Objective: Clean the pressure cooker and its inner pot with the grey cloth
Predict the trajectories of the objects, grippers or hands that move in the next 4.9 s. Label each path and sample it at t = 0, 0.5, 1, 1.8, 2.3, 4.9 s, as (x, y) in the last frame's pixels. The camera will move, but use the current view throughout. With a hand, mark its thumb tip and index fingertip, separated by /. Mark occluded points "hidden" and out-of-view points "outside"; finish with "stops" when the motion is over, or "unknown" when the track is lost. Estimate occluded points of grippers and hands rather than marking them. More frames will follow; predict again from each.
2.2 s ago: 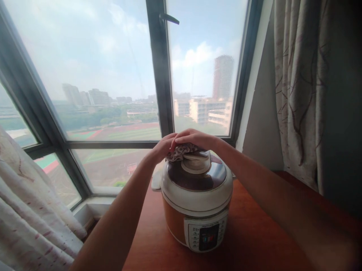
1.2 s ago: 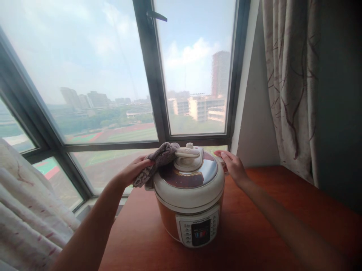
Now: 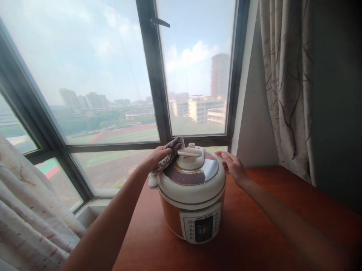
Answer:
grey patterned cloth: (169, 154) (191, 156) (190, 156) (149, 157) (145, 170) (150, 180)
pressure cooker lid: (191, 171) (191, 171) (191, 171) (190, 172) (189, 174) (261, 215)
left hand: (175, 150)/(178, 151) (203, 144)/(205, 152) (207, 155)/(199, 147) (152, 150)/(147, 151) (149, 160)/(146, 162) (155, 173)/(149, 176)
right hand: (223, 153)/(216, 155) (222, 153)/(216, 155) (222, 153)/(216, 155) (183, 153)/(184, 146) (180, 158)/(182, 149) (250, 197)/(247, 188)

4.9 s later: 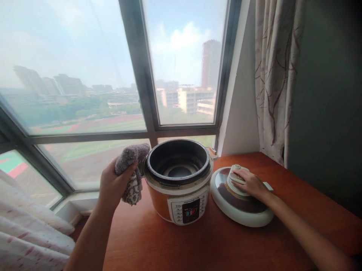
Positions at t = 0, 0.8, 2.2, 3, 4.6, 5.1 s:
grey patterned cloth: (133, 170) hidden (136, 155) (206, 151) (221, 219) outside
pressure cooker lid: (242, 196) (241, 195) (243, 204) stops
black inner pot: (179, 162) (179, 162) (179, 162) (175, 153) (155, 215) outside
right hand: (233, 181)/(231, 173) (232, 180)/(230, 173) (217, 152)/(215, 155) (205, 135)/(206, 137) (219, 164)/(212, 159) (206, 245)/(203, 236)

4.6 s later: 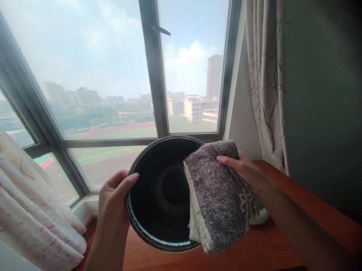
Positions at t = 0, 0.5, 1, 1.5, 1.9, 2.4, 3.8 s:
grey patterned cloth: (218, 196) (213, 254) (193, 239) (159, 249) (136, 247) (156, 256) (157, 252)
black inner pot: (171, 193) (160, 254) (147, 251) (149, 237) (152, 229) (151, 230) (149, 229)
left hand: (141, 175)/(131, 184) (127, 254)/(114, 269) (119, 238)/(103, 258) (119, 232)/(103, 253) (120, 231)/(109, 249) (119, 228)/(110, 241) (118, 226)/(111, 233)
right hand: (216, 158)/(213, 156) (208, 217)/(206, 215) (193, 199)/(192, 197) outside/(163, 259) (127, 270)/outside outside outside/(164, 266)

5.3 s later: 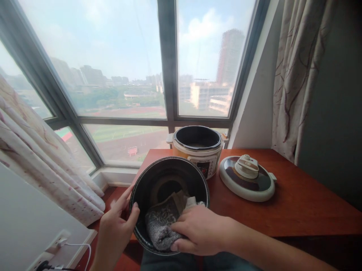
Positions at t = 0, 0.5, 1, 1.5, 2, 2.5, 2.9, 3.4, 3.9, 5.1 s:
grey patterned cloth: (167, 221) (171, 242) (156, 195) (171, 195) (187, 194) (192, 184) (189, 185) (184, 179) (199, 184) (200, 180)
black inner pot: (170, 203) (181, 212) (175, 205) (167, 203) (165, 203) (166, 202) (169, 204) (168, 203) (181, 212) (185, 210)
left hand: (138, 202)/(133, 185) (147, 199)/(147, 182) (145, 193)/(146, 182) (142, 188)/(143, 180) (147, 183)/(143, 173) (198, 202)/(196, 206) (195, 180)/(196, 182) (199, 182)/(198, 180) (215, 195)/(215, 190) (220, 195)/(225, 192)
right hand: (172, 252)/(178, 237) (159, 236)/(161, 238) (155, 178)/(157, 179) unknown

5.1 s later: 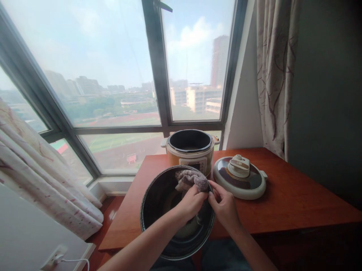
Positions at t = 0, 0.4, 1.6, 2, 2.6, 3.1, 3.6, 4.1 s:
grey patterned cloth: (191, 182) (189, 174) hidden (214, 187) (203, 217) (213, 199) (216, 201) (202, 212)
black inner pot: (178, 212) (177, 198) (193, 198) (194, 196) (191, 206) (195, 211) (194, 196) (196, 197)
left hand: (209, 195)/(214, 192) (204, 183)/(208, 179) unknown
right hand: (210, 193)/(205, 182) (205, 181)/(201, 173) (222, 183)/(218, 175) (222, 179)/(217, 172) (210, 176)/(205, 173) (224, 193)/(221, 185) (220, 175)/(218, 169) (210, 191)/(204, 175)

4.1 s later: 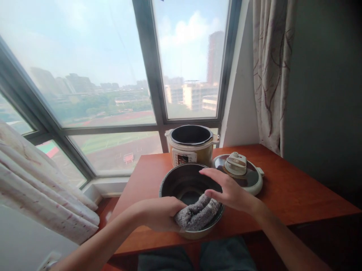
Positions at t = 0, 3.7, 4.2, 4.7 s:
grey patterned cloth: (198, 214) (185, 171) (192, 172) (189, 211)
left hand: (181, 231)/(186, 229) (168, 184)/(171, 178) stops
right hand: (206, 191)/(199, 175) (194, 175)/(197, 178) (199, 175)/(202, 180) (178, 208)/(182, 211)

